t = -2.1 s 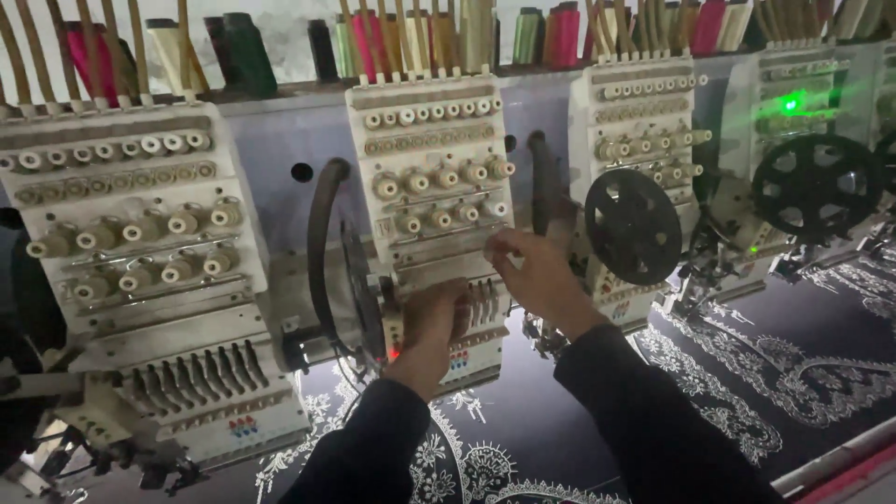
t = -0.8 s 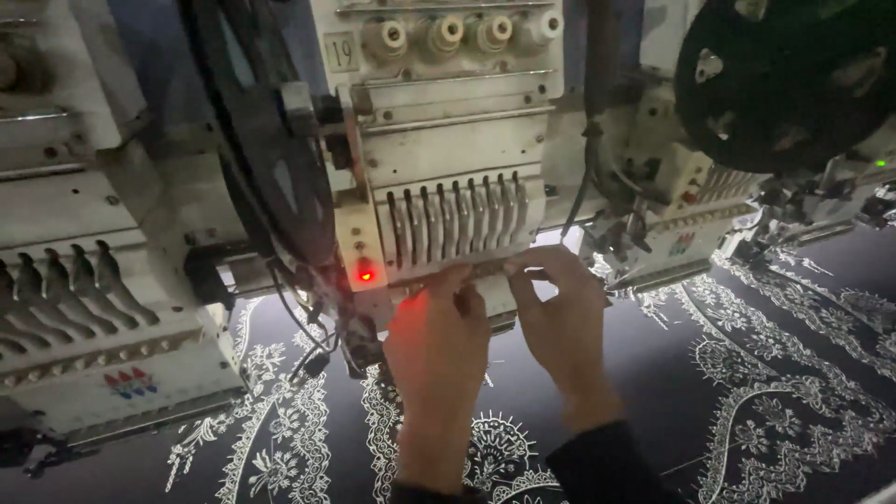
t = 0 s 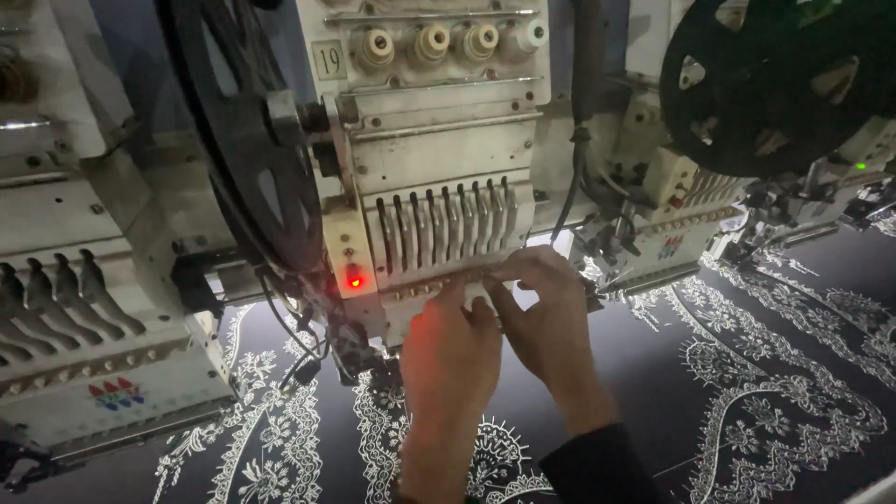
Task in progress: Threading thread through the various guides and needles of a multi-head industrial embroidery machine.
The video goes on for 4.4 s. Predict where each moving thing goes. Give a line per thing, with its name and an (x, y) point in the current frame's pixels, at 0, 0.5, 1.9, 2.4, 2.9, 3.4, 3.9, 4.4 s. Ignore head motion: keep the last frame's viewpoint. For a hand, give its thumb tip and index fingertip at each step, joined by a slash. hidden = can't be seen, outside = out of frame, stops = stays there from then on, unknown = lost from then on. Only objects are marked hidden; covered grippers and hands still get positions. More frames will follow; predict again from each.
thin white embroidery thread: (482, 277) (482, 274) (478, 336) (460, 341) (454, 297) (476, 267) stops
left hand: (474, 304)/(479, 277) (466, 278)/(472, 274) (487, 378)/(481, 388) (456, 331)/(455, 371) (437, 301)/(442, 297) (453, 309)/(452, 308) (460, 290)/(475, 287) (455, 291)/(460, 296)
right hand: (491, 281)/(494, 281) (517, 286)/(493, 269) (478, 292)/(466, 299) (461, 350)/(466, 366) (474, 298)/(465, 295) (495, 234)/(498, 270) (489, 229)/(483, 235) (492, 229)/(494, 249)

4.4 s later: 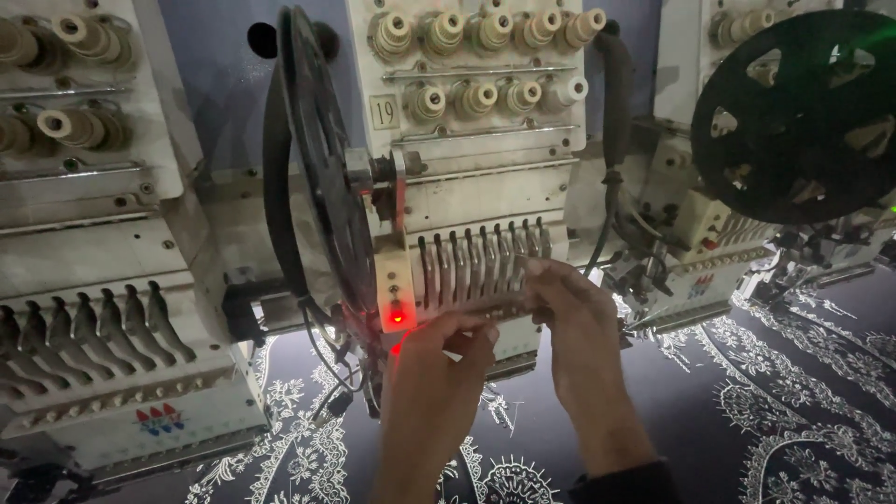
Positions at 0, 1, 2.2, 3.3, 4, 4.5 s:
thin white embroidery thread: (511, 305) (515, 279) (499, 334) (511, 314) stops
left hand: (492, 330)/(495, 335) (497, 308)/(522, 270) (476, 356)/(493, 351) (496, 327)/(501, 327) (501, 328)/(506, 327) (503, 324)/(509, 331)
right hand: (526, 269)/(529, 289) (517, 286)/(499, 283) (516, 337)/(506, 334) (524, 307)/(520, 308) stops

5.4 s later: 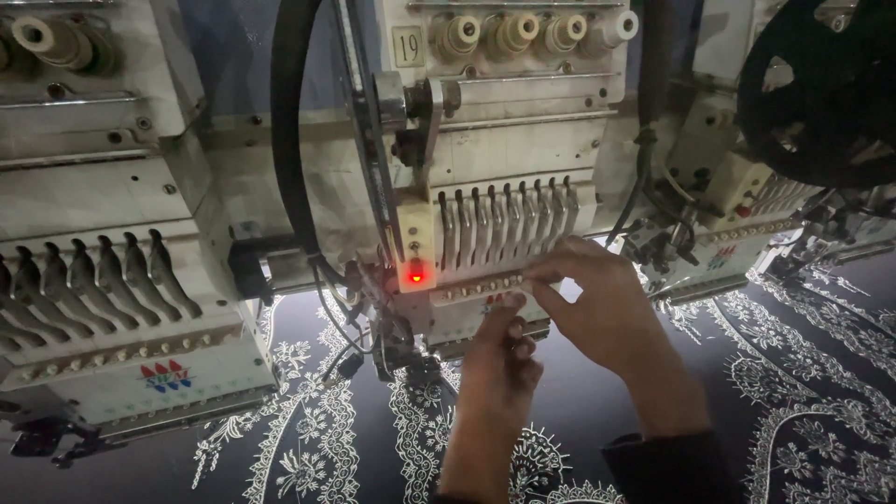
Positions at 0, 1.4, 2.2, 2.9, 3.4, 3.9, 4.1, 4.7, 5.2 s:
thin white embroidery thread: (522, 284) (512, 331) (514, 333) (513, 332) (514, 331) (514, 337) (516, 341) (495, 376) (500, 366)
left hand: (520, 297)/(510, 303) (507, 355)/(507, 359) (505, 353)/(503, 340) (508, 345)/(505, 339) (505, 347)/(505, 338) (502, 346)/(505, 339) (511, 350)/(501, 358) (482, 380)/(488, 392) (481, 374)/(488, 350)
right hand: (530, 283)/(525, 273) (521, 312)/(515, 310) (525, 315)/(517, 315) (524, 318)/(518, 318) (522, 320)/(518, 321) (521, 329)/(517, 328) (521, 330)/(517, 326) (502, 386)/(493, 389) (524, 369)/(512, 370)

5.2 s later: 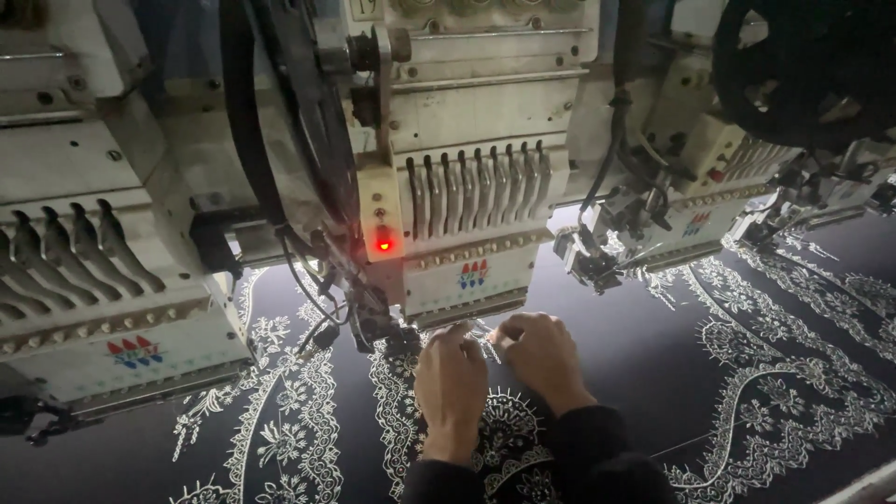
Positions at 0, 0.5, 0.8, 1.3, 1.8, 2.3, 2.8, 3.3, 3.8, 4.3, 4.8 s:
left hand: (464, 344)/(471, 321) (471, 339)/(480, 326) (459, 343)/(465, 346) (455, 347)/(458, 333) (457, 342)/(457, 330) (458, 340)/(457, 331) (462, 343)/(466, 337) (469, 341)/(465, 322) (462, 342)/(457, 322) (469, 347)/(476, 331) (459, 343)/(459, 323)
right hand: (506, 339)/(495, 340) (502, 337)/(494, 338) (496, 337)/(484, 343) (494, 338)/(487, 349) (496, 338)/(487, 344) (496, 338)/(487, 343) (499, 340)/(489, 348) (493, 339)/(483, 328) (495, 341)/(494, 349) (492, 301)/(493, 347) (494, 343)/(479, 325)

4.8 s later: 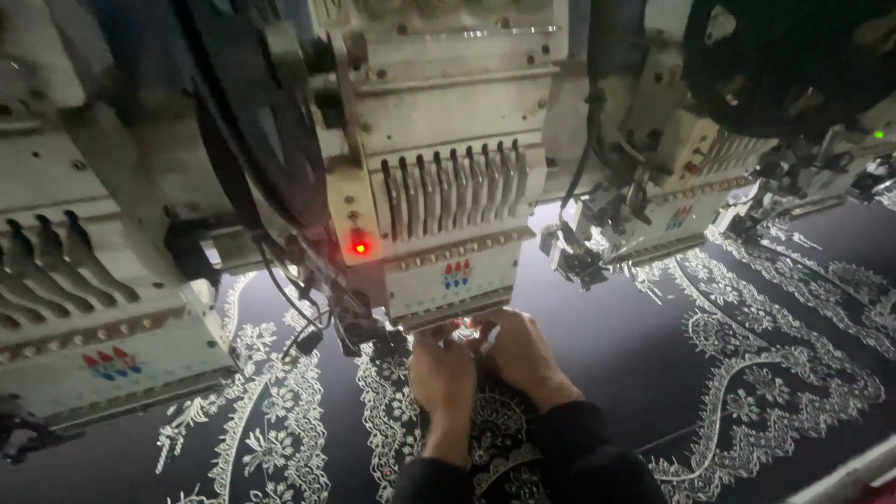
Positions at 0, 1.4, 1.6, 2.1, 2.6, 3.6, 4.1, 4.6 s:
thin white embroidery thread: (469, 333) (472, 358) (488, 353) (479, 334) (474, 336) (472, 363) (469, 358) (478, 360)
left hand: (446, 344)/(446, 325) (463, 340)/(472, 340) (476, 348)/(497, 336) (479, 374)/(499, 368) (474, 373)/(490, 372) (446, 352)/(469, 349) (466, 381)/(464, 377) (458, 344)/(466, 357)
right hand: (482, 343)/(466, 326) (488, 385)/(475, 391) (499, 362)/(485, 363) (483, 307)/(465, 295) (480, 324)/(467, 308) (494, 378)/(477, 370) (470, 338)/(475, 324) (480, 361)/(483, 370)

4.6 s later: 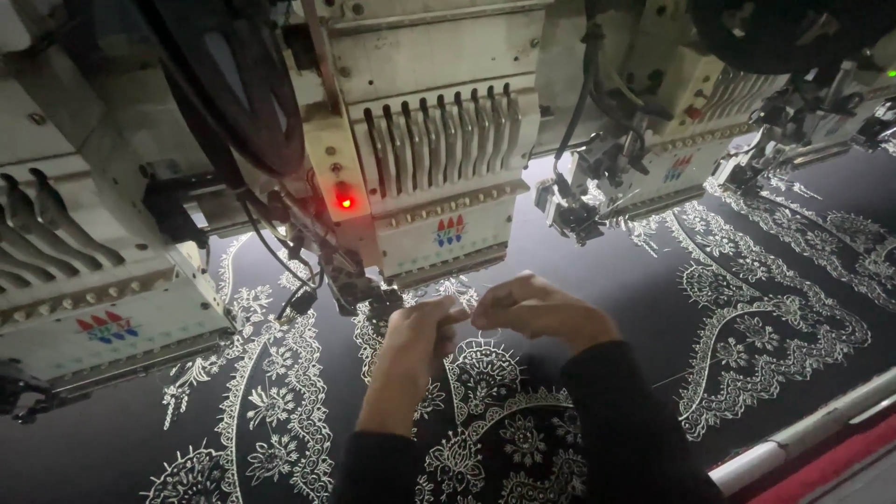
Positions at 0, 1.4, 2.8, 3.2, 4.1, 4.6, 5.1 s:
thin white embroidery thread: (469, 315) (479, 286) hidden hidden hidden hidden hidden
right hand: (469, 315)/(474, 323) (501, 275)/(497, 276) unknown

